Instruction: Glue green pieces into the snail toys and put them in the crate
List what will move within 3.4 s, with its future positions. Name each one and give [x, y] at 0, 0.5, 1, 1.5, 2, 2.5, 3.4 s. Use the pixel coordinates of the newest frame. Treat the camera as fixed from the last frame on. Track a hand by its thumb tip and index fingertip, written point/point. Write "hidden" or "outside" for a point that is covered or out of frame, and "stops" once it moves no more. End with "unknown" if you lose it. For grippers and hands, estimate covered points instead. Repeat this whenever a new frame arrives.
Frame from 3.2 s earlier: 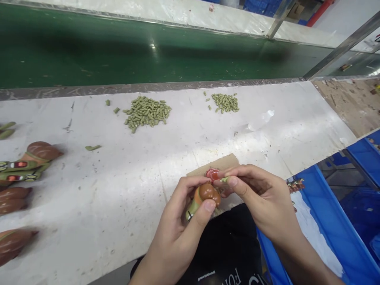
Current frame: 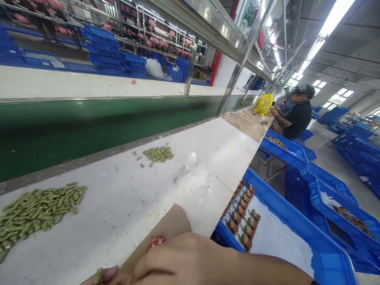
small green plastic piece: hidden hidden [160, 243] [155, 254] [150, 277] [163, 252] [194, 230]

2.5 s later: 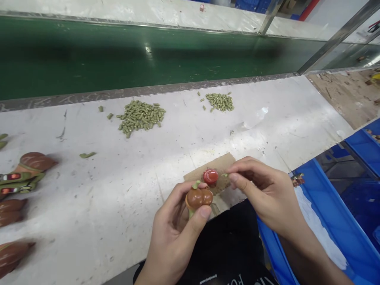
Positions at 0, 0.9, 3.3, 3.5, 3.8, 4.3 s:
brown and green snail toy: [199, 199] [204, 210] hidden hidden hidden hidden
small green plastic piece: [196, 184] [205, 198] hidden hidden hidden hidden
small green plastic piece: [224, 175] [241, 176] [283, 173] [284, 173] [289, 179] [349, 182]
left hand: [209, 198]/[205, 189] [209, 210]/[209, 198] unknown
right hand: [230, 172]/[226, 174] [247, 177]/[241, 178] [298, 173]/[275, 173] [299, 174]/[276, 174] [313, 184]/[276, 178] outside/[320, 181]

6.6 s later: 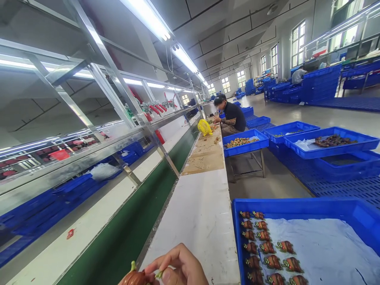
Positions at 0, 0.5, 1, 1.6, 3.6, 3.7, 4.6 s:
brown and green snail toy: hidden hidden hidden [169, 225] hidden hidden [156, 223]
small green plastic piece: [178, 264] [183, 263] [203, 253] [202, 255] [201, 259] [197, 240] hidden

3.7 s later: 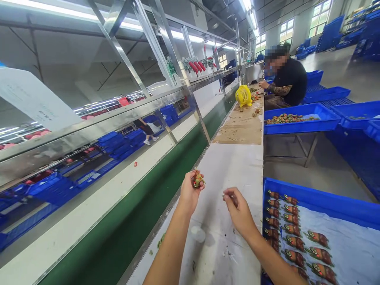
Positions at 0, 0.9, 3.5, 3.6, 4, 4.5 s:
brown and green snail toy: hidden [190, 172] hidden hidden outside outside
small green plastic piece: [223, 196] hidden outside outside outside outside
right hand: [221, 194]/[219, 194] [200, 179]/[189, 168] outside outside outside outside

